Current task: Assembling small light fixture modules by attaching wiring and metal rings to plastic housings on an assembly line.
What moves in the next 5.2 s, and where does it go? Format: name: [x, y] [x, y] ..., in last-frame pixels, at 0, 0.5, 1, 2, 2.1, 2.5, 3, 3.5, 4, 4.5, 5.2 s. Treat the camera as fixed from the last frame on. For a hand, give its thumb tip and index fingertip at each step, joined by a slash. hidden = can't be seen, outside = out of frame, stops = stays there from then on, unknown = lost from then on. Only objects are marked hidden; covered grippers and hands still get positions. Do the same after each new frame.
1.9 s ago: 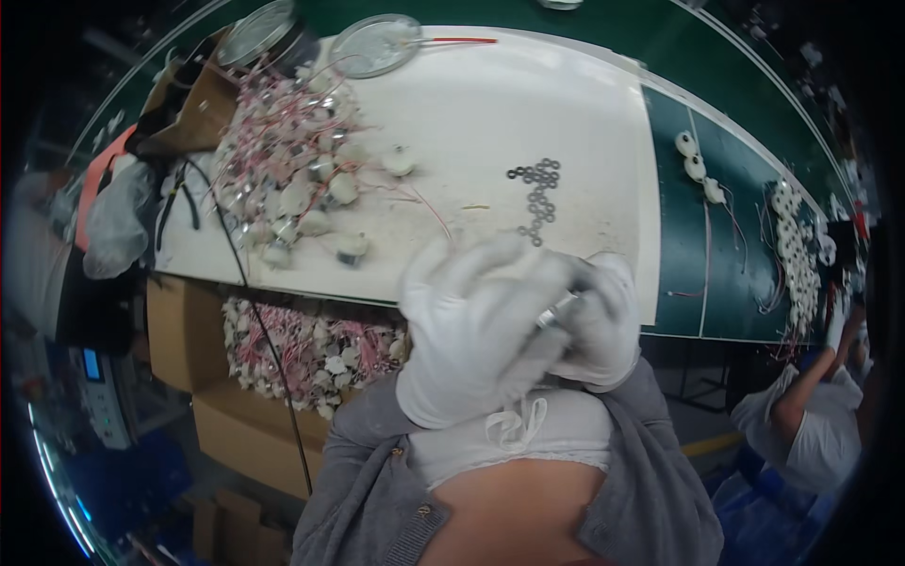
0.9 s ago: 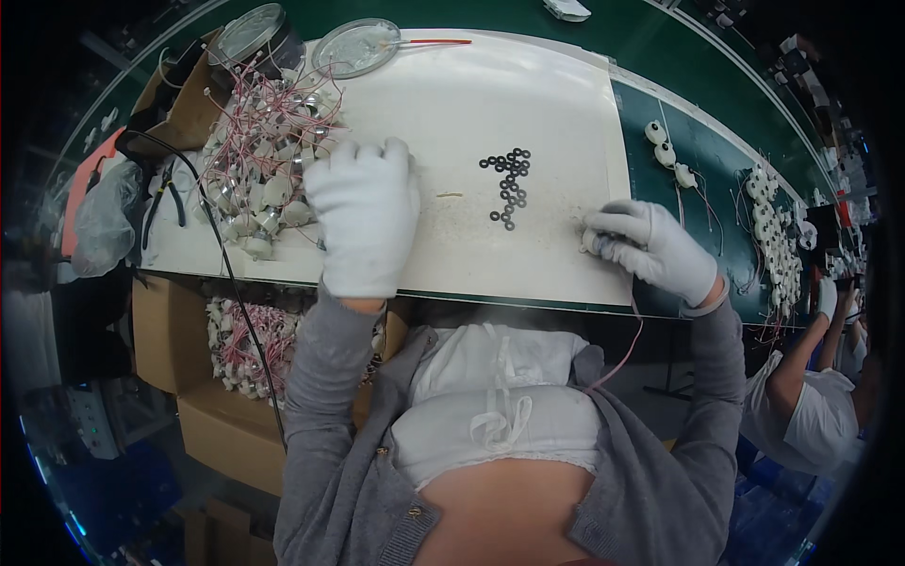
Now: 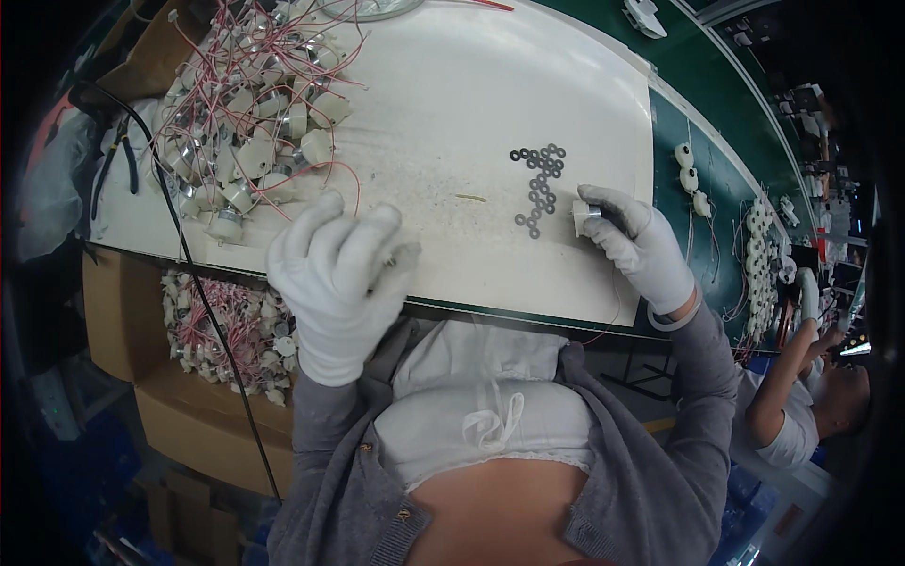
white plastic motor module with red wires: [585, 216] [571, 221] [585, 257] [691, 201] stops
white plastic motor module with red wires: [393, 260] [429, 234] [471, 258] [439, 268] [438, 262] [597, 354] [610, 248] [592, 207] [565, 212] [577, 250] [587, 217]
white plastic motor module with red wires: [336, 189] [336, 189] [336, 189] [336, 189] [336, 189] [336, 189] [366, 196] [425, 211] [431, 218] [429, 220] [419, 221]
left hand: [402, 244]/[391, 213] [421, 231]/[428, 193] [464, 252]/[471, 218] [445, 256]/[452, 215] [443, 255]/[441, 201] [532, 363]/[575, 305] [379, 203]/[363, 161] [438, 222]/[421, 169] [435, 226]/[427, 162] [447, 229]/[428, 164] [436, 227]/[414, 163]
right hand: [586, 229]/[577, 197] [559, 232]/[567, 204] [580, 261]/[584, 242] [691, 244]/[697, 214] [700, 257]/[714, 227] [539, 377]/[614, 303] [602, 267]/[605, 216] [595, 223]/[583, 177] [570, 224]/[558, 183] [581, 261]/[576, 234] [594, 240]/[597, 220]

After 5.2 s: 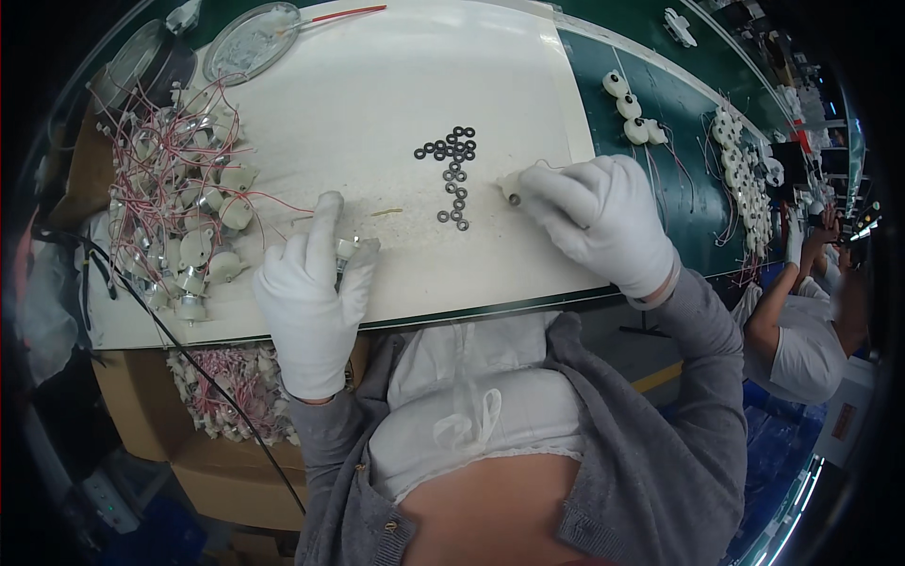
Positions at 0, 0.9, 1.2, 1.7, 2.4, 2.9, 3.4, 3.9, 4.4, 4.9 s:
white plastic motor module with red wires: [515, 190] [624, 133] [615, 124] stops
white plastic motor module with red wires: [348, 250] [342, 252] [386, 285] [660, 221] [556, 195] [524, 212] [483, 228] [517, 243] [558, 200] [600, 169]
white plastic motor module with red wires: [235, 212] [235, 212] [235, 212] [235, 212] [273, 253] [319, 280] [351, 281] [318, 301] [348, 293] [333, 277]
left hand: [372, 248]/[330, 196] [357, 241]/[330, 191] [395, 292]/[346, 221] [285, 261]/[266, 213] [294, 243]/[268, 218] [347, 269]/[324, 260] [376, 269]/[344, 260] [355, 252]/[313, 289] [379, 286]/[350, 269] [355, 266]/[323, 254]
right hand: [536, 210]/[529, 189] [614, 147]/[620, 128] [442, 305]/[439, 243] [691, 241]/[636, 170] [540, 203]/[546, 172] [532, 191]/[499, 187] [505, 235]/[470, 216] [544, 240]/[515, 219] [584, 188]/[578, 173] [583, 188]/[588, 178]

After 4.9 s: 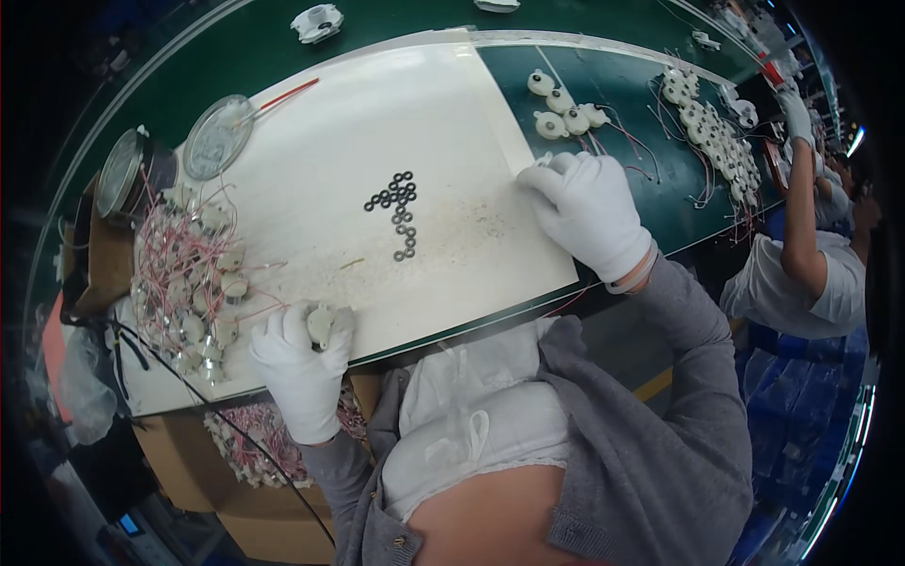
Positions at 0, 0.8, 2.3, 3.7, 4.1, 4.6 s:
white plastic motor module with red wires: [543, 170] [559, 137] stops
white plastic motor module with red wires: [322, 325] [307, 326] [514, 221] [441, 158] [432, 171] [504, 230]
white plastic motor module with red wires: [233, 286] [233, 286] [237, 264] [296, 299] stops
left hand: [342, 313]/[312, 308] [332, 314]/[305, 313] [269, 275]/[248, 260] [317, 290]/[286, 276] stops
right hand: [536, 192]/[537, 182] [597, 104]/[591, 85] [503, 223]/[481, 186] [460, 163]/[435, 141] [459, 166]/[418, 155] [536, 223]/[505, 213]

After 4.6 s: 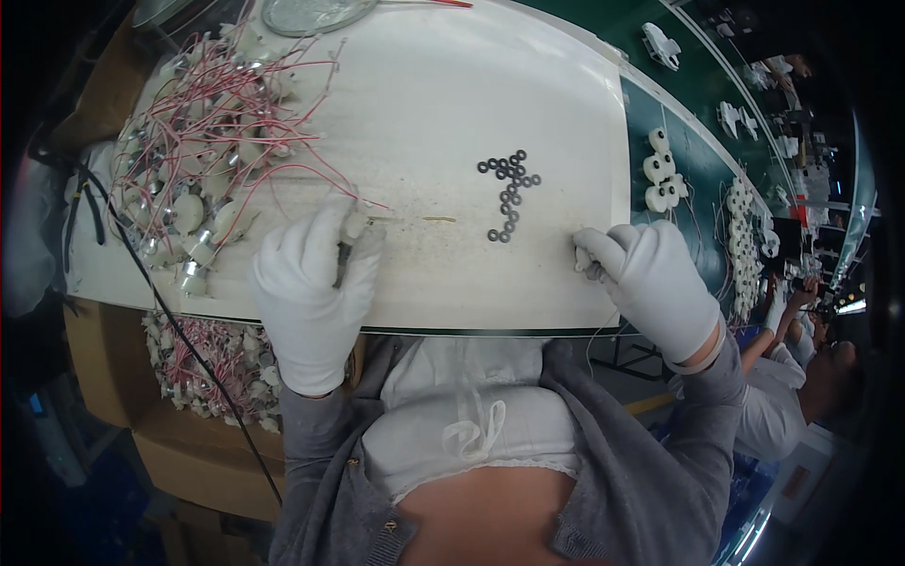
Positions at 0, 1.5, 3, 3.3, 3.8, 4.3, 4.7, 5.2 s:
white plastic motor module with red wires: [588, 256] [659, 216] [668, 211] stops
white plastic motor module with red wires: [352, 229] [327, 221] [599, 262] [607, 245] [586, 215] [552, 192] [573, 240] [610, 259]
left hand: [372, 230]/[348, 199] [335, 225]/[317, 188] [244, 205]/[237, 176] [269, 199]/[264, 170] [311, 162]/[320, 122] [342, 156]/[365, 121] [346, 193]/[374, 151] [344, 204]/[359, 159]
right hand: [607, 261]/[587, 239] [643, 251]/[645, 240] [586, 262]/[597, 238] [599, 249]/[601, 213] [594, 224]/[576, 182] [549, 187]/[550, 164] [573, 242]/[569, 218] [617, 252]/[612, 238]

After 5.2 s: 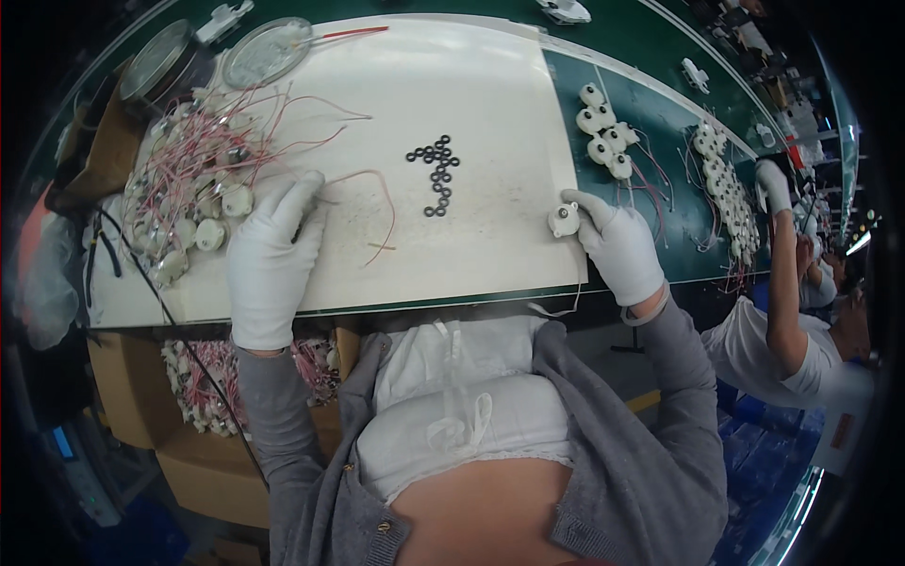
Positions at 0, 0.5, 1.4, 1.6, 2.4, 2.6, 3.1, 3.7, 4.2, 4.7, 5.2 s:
white plastic motor module with red wires: [564, 219] [559, 225] [619, 170] stops
white plastic motor module with red wires: [308, 209] [283, 229] [272, 241] [272, 239] [290, 263] [405, 288] [608, 303] [532, 202] [492, 155] [555, 161] [542, 290]
white plastic motor module with red wires: hidden hidden hidden hidden hidden hidden [244, 229] [245, 217] [272, 215] stops
left hand: [306, 218]/[309, 178] [301, 228]/[275, 172] [286, 231]/[257, 186] [290, 233]/[258, 186] [316, 272]/[271, 220] [395, 319]/[360, 231] [302, 281]/[276, 229] [251, 208]/[236, 217] [291, 211]/[269, 199] [295, 215]/[274, 198] [288, 213]/[269, 196]
right hand: [574, 214]/[567, 201] [557, 231]/[558, 211] [649, 200]/[645, 198] [651, 189]/[643, 189] [598, 261]/[601, 230] [428, 326]/[403, 301] [593, 343]/[618, 179] [530, 204]/[524, 183] [489, 158]/[476, 139] [561, 178]/[548, 143] [551, 286]/[544, 273]

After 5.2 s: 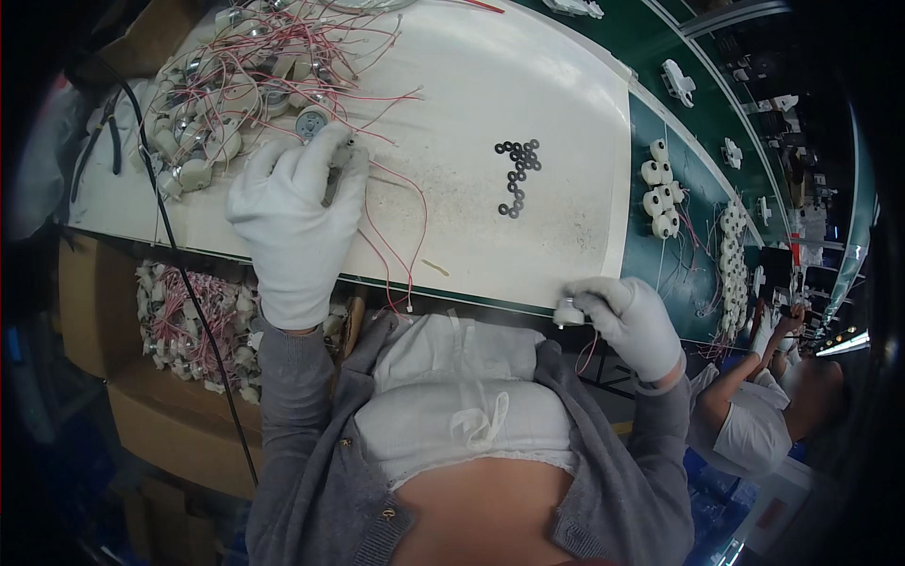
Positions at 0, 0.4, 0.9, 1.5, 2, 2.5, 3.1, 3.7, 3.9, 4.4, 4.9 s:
white plastic motor module with red wires: [570, 311] [561, 297] [576, 239] [556, 235] [535, 221] [536, 227] [587, 278] [600, 272] [591, 280] [591, 295] [588, 293]
right hand: [579, 310]/[575, 297] [547, 301]/[552, 256] [563, 264]/[573, 252] [548, 249]/[550, 215] [530, 232]/[531, 201] [524, 240]/[542, 216] [586, 274]/[585, 255] [610, 269]/[610, 256] [582, 292]/[591, 263] [586, 300]/[589, 272] [583, 297]/[590, 272]

